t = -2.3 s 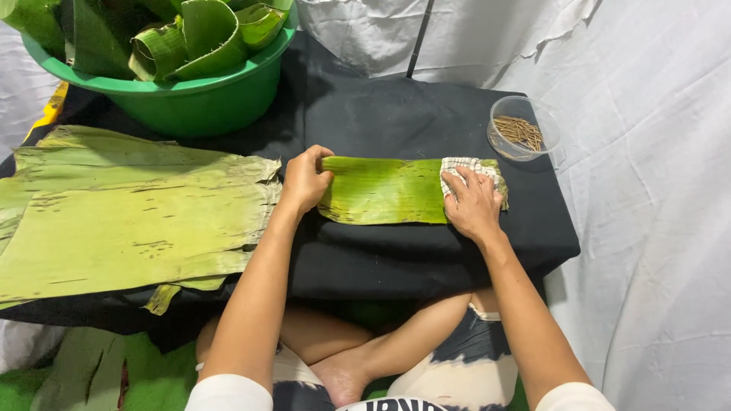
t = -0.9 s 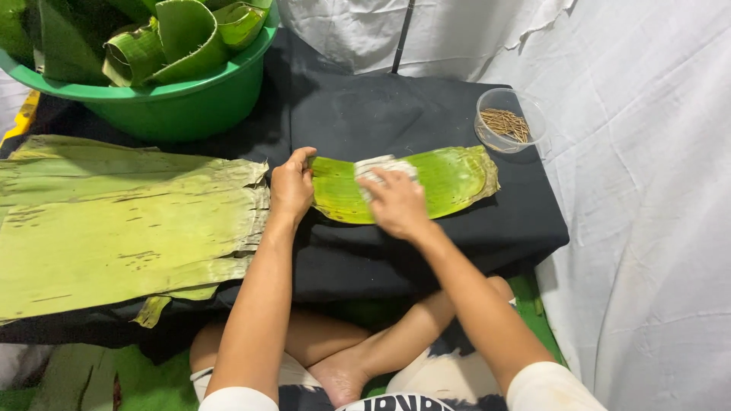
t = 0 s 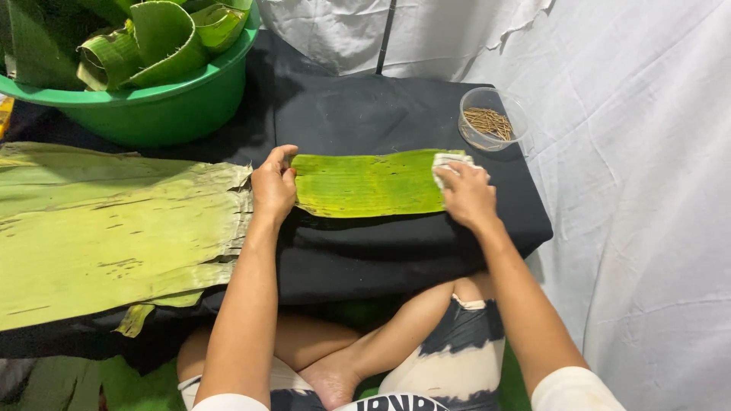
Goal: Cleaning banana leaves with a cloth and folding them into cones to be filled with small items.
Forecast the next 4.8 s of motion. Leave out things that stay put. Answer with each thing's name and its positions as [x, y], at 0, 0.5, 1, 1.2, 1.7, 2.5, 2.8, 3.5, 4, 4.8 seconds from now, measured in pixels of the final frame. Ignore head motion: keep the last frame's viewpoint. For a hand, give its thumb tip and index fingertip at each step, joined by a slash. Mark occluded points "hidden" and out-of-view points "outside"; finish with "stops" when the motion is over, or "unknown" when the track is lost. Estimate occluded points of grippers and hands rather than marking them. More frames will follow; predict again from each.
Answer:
narrow green banana leaf piece: [379, 184] [376, 183] [370, 173] [379, 150] [393, 188] [389, 186] [389, 187] [383, 190] [376, 196] [387, 189]
white checkered cloth: [455, 170] [501, 179] [502, 190] stops
left hand: [293, 172]/[298, 150] [295, 176]/[283, 140] [284, 161]/[272, 129] [288, 156]/[269, 123] [309, 195]/[316, 200] [364, 211]/[374, 182] [380, 219]/[384, 193] [373, 184]/[368, 171] [365, 177]/[361, 171] [351, 182]/[354, 176]
right hand: [450, 191]/[436, 173] [476, 177]/[467, 170] [450, 167]/[464, 139] [478, 154]/[482, 134] [479, 169]/[470, 163] [461, 172]/[466, 153] [461, 174]/[467, 147] [440, 222]/[429, 219] [454, 209]/[436, 210] [455, 146]/[436, 151]

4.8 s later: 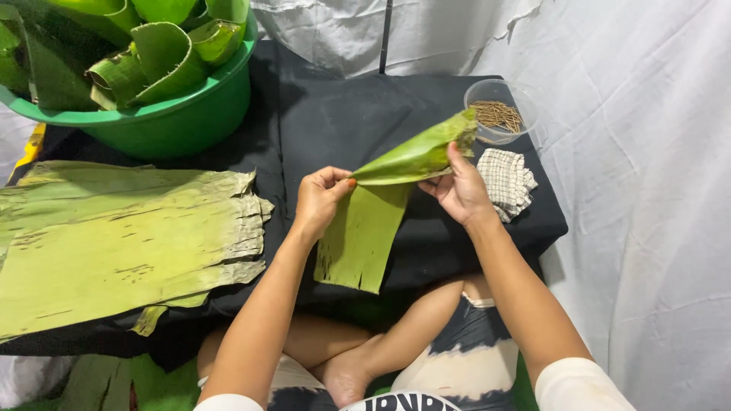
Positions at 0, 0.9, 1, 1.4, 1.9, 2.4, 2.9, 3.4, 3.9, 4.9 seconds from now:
narrow green banana leaf piece: [388, 188] [391, 190] [390, 190] [404, 191] [411, 198] [401, 191] [403, 198] [397, 190] [401, 185] [421, 188]
left hand: [352, 184]/[355, 178] [351, 187]/[351, 181] [351, 189]/[352, 181] [354, 195]/[363, 179] [365, 199]/[367, 187] [351, 194]/[356, 181] [341, 194]/[354, 186] [346, 197]/[345, 178] [347, 207]/[348, 188] [365, 217]/[364, 197]
right hand: [454, 141]/[437, 148] [411, 175]/[415, 167] [410, 178]/[415, 166] [423, 165]/[430, 152] [429, 164]/[419, 139] [412, 166]/[413, 164] [418, 174]/[415, 160] [446, 152]/[411, 145] [418, 182]/[425, 160] [424, 167]/[414, 155]

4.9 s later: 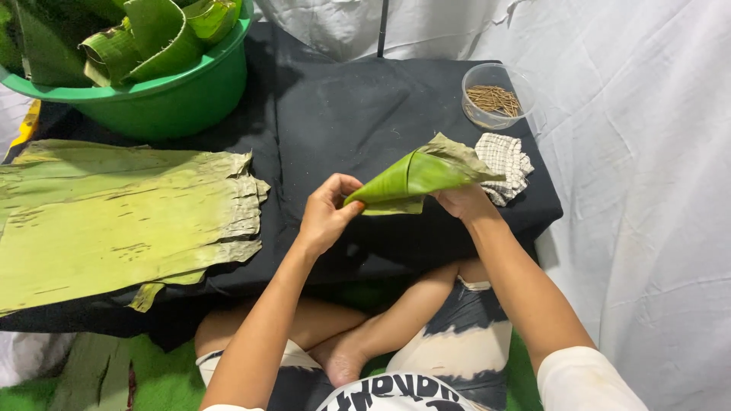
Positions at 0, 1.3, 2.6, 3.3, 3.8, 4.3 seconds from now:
narrow green banana leaf piece: [420, 176] [389, 149] [379, 184] [387, 184] [380, 162] [423, 113]
left hand: [364, 205]/[363, 185] [375, 180]/[370, 171] [374, 194]/[375, 178] [380, 199]/[376, 188] [373, 170]/[363, 159] [414, 129]/[423, 115]
right hand: [424, 154]/[414, 142] [390, 174]/[394, 139] [394, 216]/[387, 183] [394, 217]/[393, 198] [439, 161]/[440, 150] [482, 103]/[485, 92]

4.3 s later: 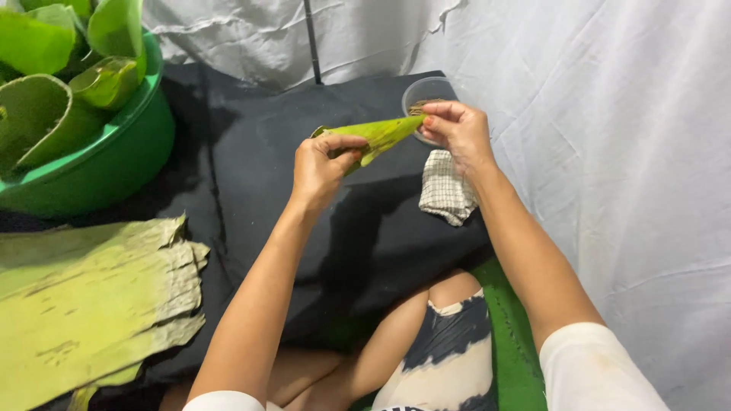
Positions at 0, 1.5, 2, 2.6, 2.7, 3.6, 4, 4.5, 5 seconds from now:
narrow green banana leaf piece: [368, 137] [377, 128] [380, 126] [385, 126] [384, 127] [386, 129] [382, 144] stops
small wooden pin: hidden [389, 135] [394, 155] [396, 157] [393, 151] [388, 140] stops
left hand: [360, 156]/[366, 141] [373, 143]/[376, 128] [371, 143]/[374, 128] [370, 143]/[376, 127] [370, 144]/[376, 129] [374, 142]/[379, 129] [376, 143]/[375, 130] [372, 137]/[370, 120] [373, 139]/[372, 118]
right hand: [426, 118]/[428, 106] [403, 133]/[395, 119] [400, 136]/[397, 132] [399, 161]/[402, 158] [400, 157]/[403, 155] [394, 144]/[393, 141] [393, 145]/[391, 140] [391, 143]/[390, 139] [387, 143]/[389, 139]

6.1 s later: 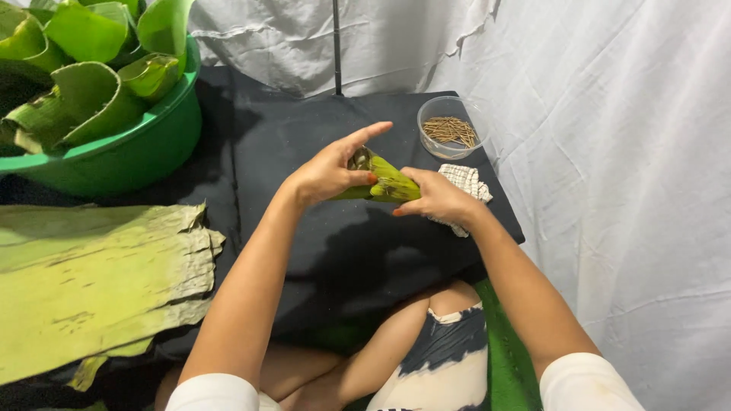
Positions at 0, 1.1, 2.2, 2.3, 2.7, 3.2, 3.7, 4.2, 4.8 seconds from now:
narrow green banana leaf piece: [379, 180] [326, 158] [327, 245] [328, 244] [311, 213] [314, 193] [331, 215] [318, 193] [279, 154]
left hand: [369, 184]/[391, 125] [353, 193]/[276, 148] [307, 248]/[345, 221] [309, 241]/[344, 222] [294, 213]/[316, 195] [316, 233]/[309, 194] [314, 245]/[314, 208] [289, 218]/[299, 210] [292, 199]/[285, 173]
right hand: [402, 215]/[396, 190] [332, 219]/[342, 194] [343, 199]/[334, 182] [344, 194]/[339, 176] [342, 200]/[336, 174] [335, 175]/[332, 174] [350, 184]/[336, 176] [362, 164]/[356, 140] [312, 215]/[312, 198]

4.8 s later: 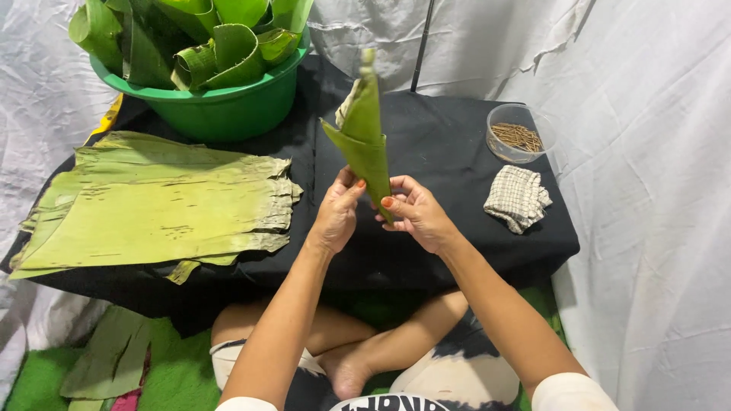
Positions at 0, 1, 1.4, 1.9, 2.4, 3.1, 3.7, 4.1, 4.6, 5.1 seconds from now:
narrow green banana leaf piece: [364, 139] [380, 183] [381, 180] [376, 169] [364, 153] [324, 78] outside outside outside outside
left hand: [368, 180]/[365, 157] [341, 178]/[332, 154] [328, 162]/[322, 139] [353, 181]/[348, 142] [345, 169]/[352, 132] [310, 105]/[317, 79] outside outside outside [164, 37]/[159, 4]
right hand: [381, 198]/[382, 185] [437, 183]/[438, 181] [440, 181]/[441, 182] [438, 184]/[440, 164] [415, 182]/[401, 172] [360, 143]/[355, 104] outside outside outside [220, 21]/outside

